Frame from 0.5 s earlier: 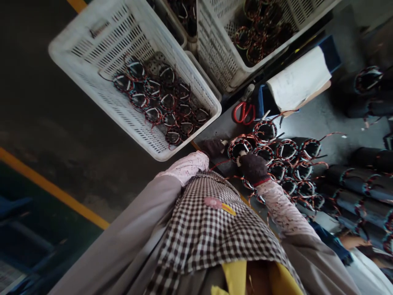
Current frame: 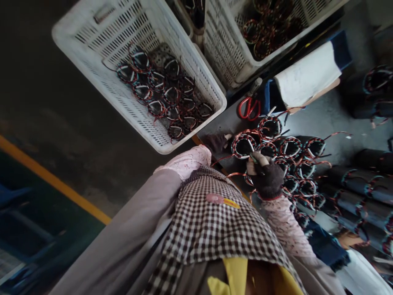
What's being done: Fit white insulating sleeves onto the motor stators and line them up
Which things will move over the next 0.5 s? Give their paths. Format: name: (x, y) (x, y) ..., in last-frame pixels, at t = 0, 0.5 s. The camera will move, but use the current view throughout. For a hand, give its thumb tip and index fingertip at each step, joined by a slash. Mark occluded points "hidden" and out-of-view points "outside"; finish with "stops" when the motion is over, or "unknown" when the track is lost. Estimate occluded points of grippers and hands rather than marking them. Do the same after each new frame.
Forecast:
right hand: (249, 161)/(251, 155) (295, 216)/(284, 205)

